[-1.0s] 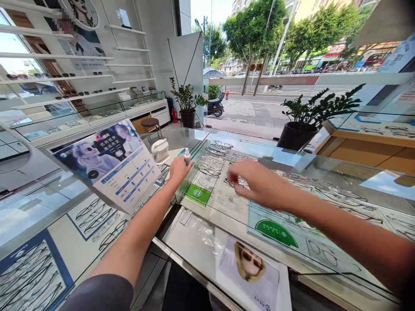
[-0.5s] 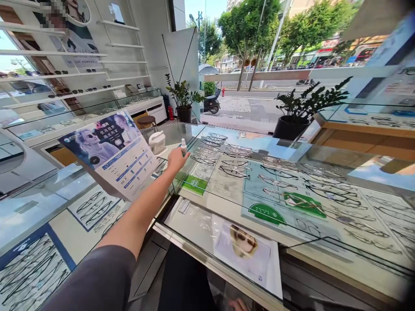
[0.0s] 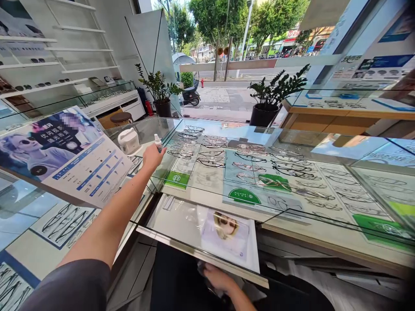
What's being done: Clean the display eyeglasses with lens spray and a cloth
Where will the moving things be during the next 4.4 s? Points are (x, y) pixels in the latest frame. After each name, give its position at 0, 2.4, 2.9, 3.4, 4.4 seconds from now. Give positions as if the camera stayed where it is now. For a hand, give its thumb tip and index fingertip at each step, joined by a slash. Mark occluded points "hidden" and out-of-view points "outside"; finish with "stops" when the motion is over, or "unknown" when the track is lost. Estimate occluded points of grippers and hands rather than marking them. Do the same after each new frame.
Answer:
left hand: (165, 148)/(159, 150) (164, 150)/(155, 162) unknown

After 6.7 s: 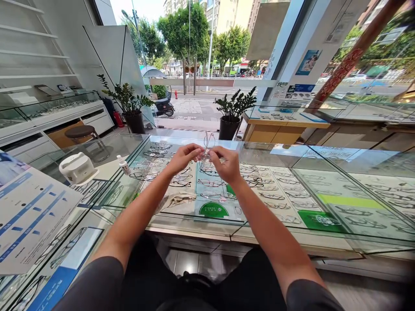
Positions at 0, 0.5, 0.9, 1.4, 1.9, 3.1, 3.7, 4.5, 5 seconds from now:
small white spray bottle: (124, 165) (124, 165) (124, 165) (124, 165) (124, 165) (124, 165) (124, 165) (143, 178) (165, 188)
thin-rimmed eyeglasses: (207, 147) (201, 153) (202, 155) (214, 153) (217, 147) (209, 152) (213, 151) (221, 146) (222, 143)
left hand: (202, 152)/(203, 154) (202, 159)/(200, 160) (202, 159)/(199, 160) (197, 155)/(193, 157) (193, 152)/(190, 153) (194, 153)/(194, 154) (163, 148)/(163, 149) (151, 181)/(146, 182) (170, 190)/(165, 189)
right hand: (212, 153)/(208, 158) (207, 161)/(204, 161) (204, 159)/(204, 161) (214, 152)/(216, 153) (218, 149)/(220, 151) (206, 166)/(206, 168) (204, 165)/(204, 166) (214, 155)/(214, 156) (215, 152)/(216, 153)

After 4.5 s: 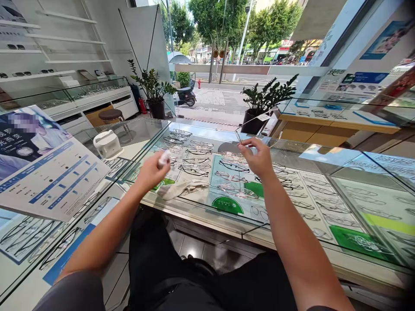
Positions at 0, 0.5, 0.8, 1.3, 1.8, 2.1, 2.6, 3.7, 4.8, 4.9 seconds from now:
small white spray bottle: (163, 160) (183, 173) (210, 128) (204, 136) (201, 138) (209, 142) (210, 143) hidden (155, 136) (155, 136)
thin-rimmed eyeglasses: (250, 136) (252, 131) (248, 126) (230, 134) (221, 138) (218, 141) (220, 142) (233, 140) stops
left hand: (170, 164)/(165, 164) (187, 176)/(182, 174) (217, 140)/(212, 134) (199, 121)/(206, 143) (196, 122)/(201, 149) (212, 133)/(204, 153) (214, 137)/(205, 154) unknown
right hand: (240, 146)/(239, 147) (242, 141)/(242, 143) (240, 129)/(243, 131) (228, 139)/(225, 143) (222, 142)/(219, 147) (219, 145)/(216, 149) (223, 143)/(219, 147) (236, 136)/(233, 137) stops

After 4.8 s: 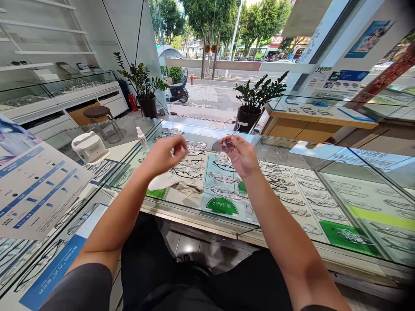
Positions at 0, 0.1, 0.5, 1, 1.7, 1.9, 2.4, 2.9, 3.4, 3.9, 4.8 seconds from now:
thin-rimmed eyeglasses: (227, 143) (227, 144) (232, 143) (242, 135) (232, 141) (231, 142) (238, 137) (235, 136) (234, 134) (232, 137) (231, 136)
beige cleaning cloth: (187, 188) (187, 188) (195, 181) (205, 170) (217, 157) (218, 159) (217, 155) (218, 155) (219, 158) (219, 159) (221, 156)
left hand: (182, 151)/(183, 148) (197, 185)/(199, 181) (205, 174)/(192, 170) unknown
right hand: (231, 136)/(228, 138) (230, 137)/(228, 139) (235, 134)/(231, 136) (247, 129)/(243, 132) (245, 131)/(237, 136) (244, 131)/(236, 135) (246, 129)/(241, 133) (234, 135)/(232, 137) (233, 136)/(232, 138) stops

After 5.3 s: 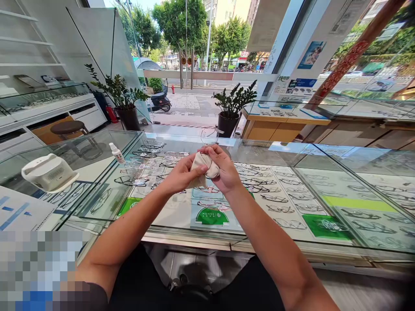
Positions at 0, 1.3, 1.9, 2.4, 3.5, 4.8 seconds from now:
thin-rimmed eyeglasses: (207, 148) (205, 149) (206, 147) (206, 146) (194, 156) (192, 154)
beige cleaning cloth: (202, 168) (202, 173) (202, 175) (203, 173) (188, 171) (188, 167)
left hand: (210, 167)/(209, 163) (209, 165)/(207, 158) (207, 167)/(208, 164) (202, 155)/(199, 168) (194, 154)/(195, 154) (198, 163)/(195, 156)
right hand: (208, 148)/(208, 152) (204, 151)/(206, 155) (206, 150)/(207, 154) (205, 152)/(204, 154) (196, 161)/(196, 162) (194, 163)/(189, 161)

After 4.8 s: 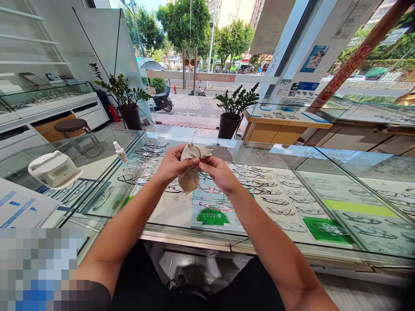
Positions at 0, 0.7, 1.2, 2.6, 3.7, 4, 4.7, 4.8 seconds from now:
left hand: (202, 163)/(198, 157) (193, 149)/(196, 156) (203, 162)/(194, 159) (197, 158)/(199, 154) (194, 150)/(196, 156) (199, 162)/(199, 154) (190, 143)/(193, 154) (187, 140)/(191, 150)
right hand: (197, 163)/(192, 161) (200, 160)/(200, 164) (198, 165)/(194, 167) (201, 162)/(201, 165) (200, 163)/(200, 164) (200, 162)/(200, 164) (200, 162)/(199, 163) (205, 158)/(203, 160)

